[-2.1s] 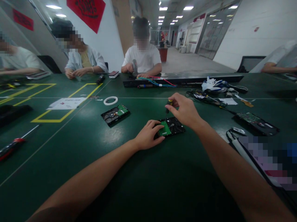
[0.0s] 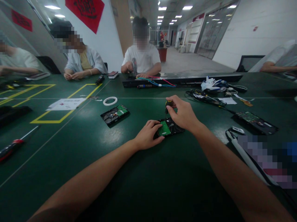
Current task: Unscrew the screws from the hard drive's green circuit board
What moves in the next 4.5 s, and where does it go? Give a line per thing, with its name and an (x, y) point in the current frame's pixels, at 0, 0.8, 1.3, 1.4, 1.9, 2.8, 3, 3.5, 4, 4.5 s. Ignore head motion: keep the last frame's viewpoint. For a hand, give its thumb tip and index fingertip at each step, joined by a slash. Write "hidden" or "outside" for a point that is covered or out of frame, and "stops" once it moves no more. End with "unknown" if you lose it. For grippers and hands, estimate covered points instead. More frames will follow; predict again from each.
black and yellow screwdriver: (167, 109) (169, 109) (168, 109) (167, 109) (168, 108) (169, 108) (169, 108) (169, 107) (169, 108) (172, 104)
right hand: (169, 107)/(166, 101) (169, 106)/(168, 101) (168, 107)/(166, 101) (168, 106)/(167, 102) (168, 105)/(167, 100) (169, 105)/(168, 100) (168, 105)/(169, 101) (168, 105)/(168, 100) (169, 105)/(169, 100) (174, 100)/(173, 93)

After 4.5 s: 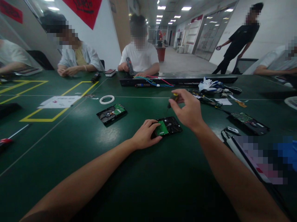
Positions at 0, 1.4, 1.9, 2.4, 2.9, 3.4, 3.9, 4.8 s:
black and yellow screwdriver: (171, 104) (188, 116) (188, 116) (192, 122) (190, 120) (182, 122) (177, 125) (176, 125)
left hand: (161, 138)/(162, 125) (162, 139)/(158, 119) (163, 139)/(159, 121) (160, 134)/(158, 124) (163, 147)/(164, 128) (162, 142)/(164, 130) (161, 139)/(160, 126) (138, 110)/(144, 112)
right hand: (173, 100)/(172, 93) (178, 112)/(177, 110) (178, 112)/(178, 113) (182, 114)/(182, 115) (179, 114)/(179, 115) (169, 120)/(169, 120) (165, 125)/(165, 125) (164, 126)/(164, 125)

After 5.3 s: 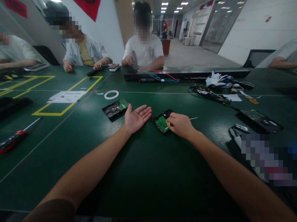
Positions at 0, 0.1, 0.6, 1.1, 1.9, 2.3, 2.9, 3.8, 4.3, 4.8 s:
black and yellow screwdriver: (180, 121) (180, 122) (181, 122) (180, 122) (181, 121) (182, 122) (185, 111) (192, 115) (190, 115) (193, 114)
black hard drive with green circuit board: (164, 121) (164, 122) (165, 122) (165, 121) (164, 122) (165, 122) (166, 122) (170, 127) (170, 127) (168, 125)
left hand: (130, 103)/(146, 105) (131, 103)/(147, 106) (145, 106)/(147, 110) (165, 132)/(164, 125) (166, 135)/(164, 123) (166, 135)/(164, 123) (165, 135)/(162, 124) (162, 121)/(163, 113) (170, 130)/(173, 114) (169, 127)/(168, 114)
right hand: (168, 123)/(168, 123) (168, 123)/(168, 123) (168, 122)/(169, 123) (168, 123)/(169, 123) (168, 121)/(169, 122) (168, 121)/(169, 122) (180, 110)/(177, 103) (191, 116)/(200, 104) (188, 117)/(200, 104) (192, 117)/(204, 104)

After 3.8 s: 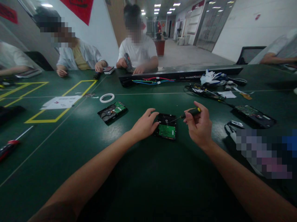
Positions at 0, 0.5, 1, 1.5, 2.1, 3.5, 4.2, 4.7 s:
black and yellow screwdriver: (187, 114) (186, 114) (188, 113) (171, 109) (149, 101) (155, 106) stops
left hand: (158, 121)/(159, 113) (167, 130)/(169, 113) (166, 126)/(165, 114) (168, 116)/(168, 102) (155, 103)/(152, 84) (161, 109)/(160, 93) stops
right hand: (186, 115)/(194, 102) (184, 116)/(195, 102) (188, 115)/(198, 102) (171, 112)/(173, 98) (163, 136)/(166, 125) (160, 139)/(167, 122) (162, 136)/(167, 122) (161, 136)/(165, 121)

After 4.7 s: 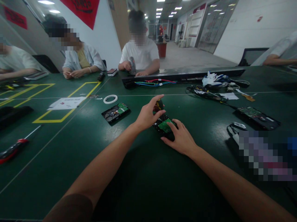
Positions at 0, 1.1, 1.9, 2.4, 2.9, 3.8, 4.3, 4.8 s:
black and yellow screwdriver: (158, 109) (158, 109) (160, 109) (163, 111) (163, 112) (164, 111) (166, 110) (167, 111)
left hand: (164, 111)/(163, 95) (164, 112)/(165, 96) (164, 105)/(166, 99) (162, 105)/(169, 101) (168, 109)/(167, 106) (167, 106)/(170, 101) (167, 106)/(170, 102) (170, 107)/(173, 102)

